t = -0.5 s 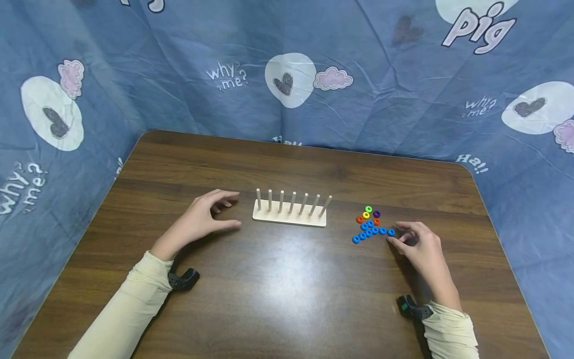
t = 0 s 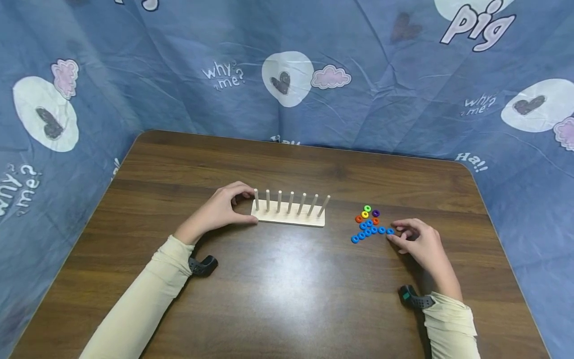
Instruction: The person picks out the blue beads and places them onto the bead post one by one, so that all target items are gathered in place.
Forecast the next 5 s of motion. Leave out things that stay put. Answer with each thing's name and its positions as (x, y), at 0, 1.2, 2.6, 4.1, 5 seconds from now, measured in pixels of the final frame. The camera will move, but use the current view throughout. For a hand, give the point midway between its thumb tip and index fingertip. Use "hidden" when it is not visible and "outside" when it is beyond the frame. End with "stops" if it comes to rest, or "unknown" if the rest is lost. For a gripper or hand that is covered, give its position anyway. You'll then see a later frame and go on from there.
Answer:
blue ring bead: (390, 231) (391, 230) (366, 222) (298, 193) (271, 188)
right hand: (381, 230) (381, 230) (355, 223) (288, 196) (260, 191)

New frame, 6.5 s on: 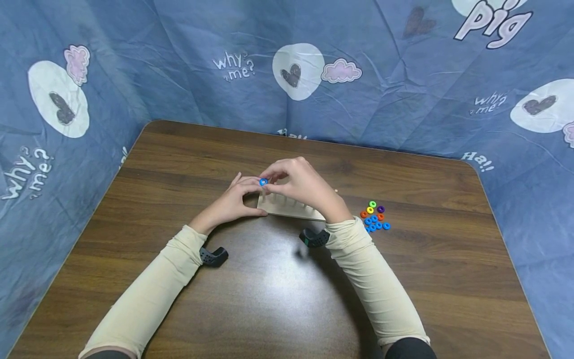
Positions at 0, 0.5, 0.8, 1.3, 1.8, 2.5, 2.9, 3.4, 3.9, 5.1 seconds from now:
blue ring bead: (263, 182) (263, 184) (264, 202) stops
right hand: (254, 182) (254, 184) (256, 184) (267, 183) (286, 181) (322, 191) (338, 199) (360, 208) (378, 219) (377, 228)

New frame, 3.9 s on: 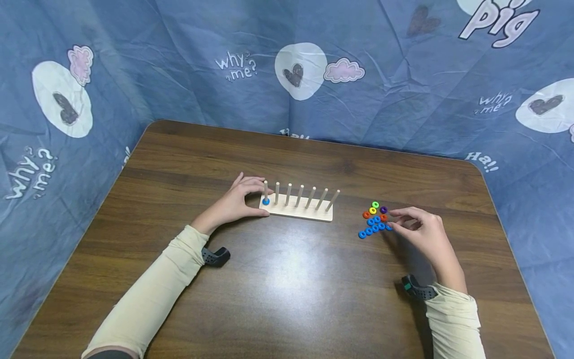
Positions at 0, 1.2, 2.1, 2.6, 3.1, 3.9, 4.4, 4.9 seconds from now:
blue ring bead: (389, 226) (388, 227) (390, 224) (389, 219) (382, 213) (362, 198) (346, 188) (323, 183)
right hand: (381, 219) (380, 228) (380, 224) (380, 219) (372, 213) (351, 200) (334, 191) (314, 186)

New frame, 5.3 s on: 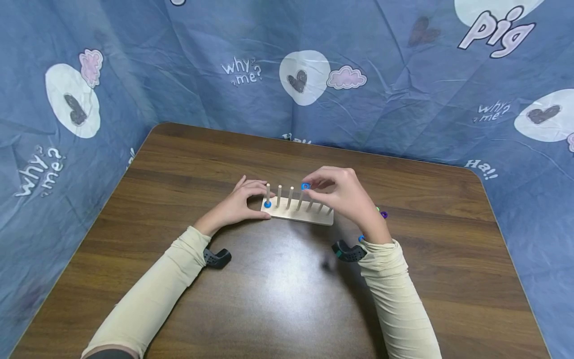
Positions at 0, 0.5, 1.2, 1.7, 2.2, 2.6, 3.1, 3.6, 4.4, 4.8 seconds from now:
blue ring bead: (306, 185) (281, 184) (269, 184) (268, 186) (267, 203) stops
right hand: (296, 188) (271, 187) (259, 186) (259, 186) (263, 186) (270, 186) (287, 186) (313, 188) (343, 214) (349, 229)

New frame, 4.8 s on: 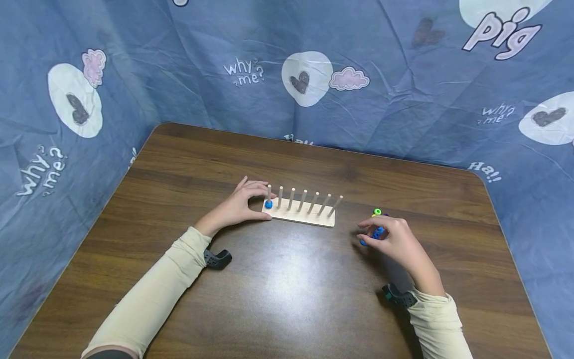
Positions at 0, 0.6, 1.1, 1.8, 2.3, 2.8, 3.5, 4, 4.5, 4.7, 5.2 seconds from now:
blue ring bead: (364, 242) (364, 242) (363, 241) (362, 238) (361, 231) (357, 216) (343, 204) (336, 199) stops
right hand: (350, 231) (353, 240) (354, 241) (353, 238) (351, 232) (348, 218) (333, 205) (326, 201) stops

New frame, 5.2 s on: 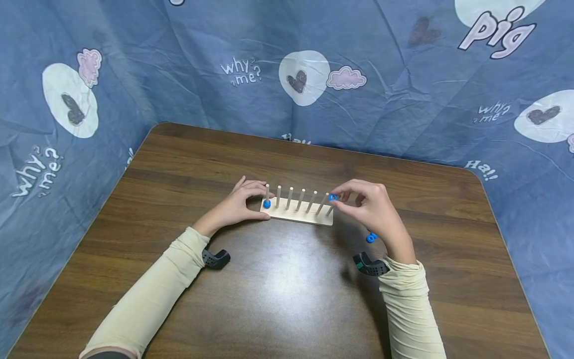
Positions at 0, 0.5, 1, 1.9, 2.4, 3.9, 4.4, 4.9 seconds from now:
blue ring bead: (333, 197) (332, 197) (332, 197) (283, 184) (269, 184) (267, 201) stops
right hand: (324, 200) (322, 199) (323, 199) (273, 187) (260, 184) (264, 187) (275, 187) (286, 185)

